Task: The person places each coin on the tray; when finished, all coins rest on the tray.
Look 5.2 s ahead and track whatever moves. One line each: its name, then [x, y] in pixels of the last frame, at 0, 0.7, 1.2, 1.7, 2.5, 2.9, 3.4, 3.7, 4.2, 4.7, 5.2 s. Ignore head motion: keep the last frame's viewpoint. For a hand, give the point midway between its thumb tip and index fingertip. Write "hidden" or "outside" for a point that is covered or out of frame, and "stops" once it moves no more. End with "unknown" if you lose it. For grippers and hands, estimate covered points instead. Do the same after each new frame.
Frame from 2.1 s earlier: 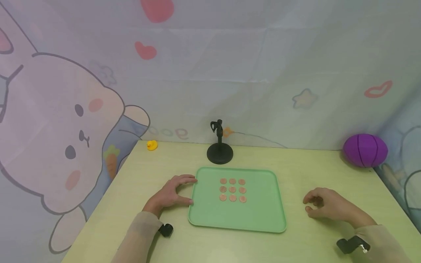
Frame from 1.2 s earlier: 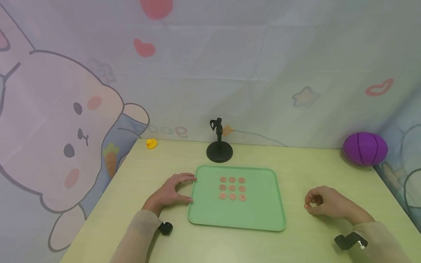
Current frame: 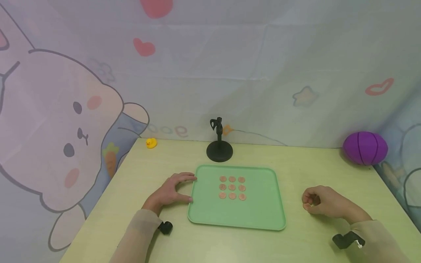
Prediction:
copper coin: [307, 205] [306, 206] [306, 206] [306, 206] [304, 204] [302, 203] [289, 196] [275, 195] [252, 199] [233, 205] [228, 206]
right hand: [297, 201] [296, 202] [296, 202] [295, 202] [294, 201] [292, 199] [281, 191] [268, 191] [247, 195] [230, 201] [226, 202]

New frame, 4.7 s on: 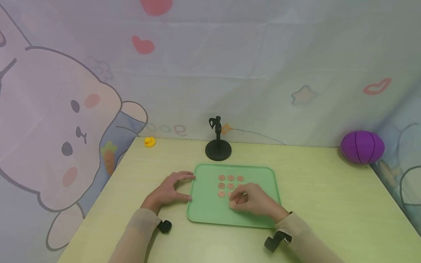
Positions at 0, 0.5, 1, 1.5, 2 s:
copper coin: [232, 204] [227, 205] [224, 206] stops

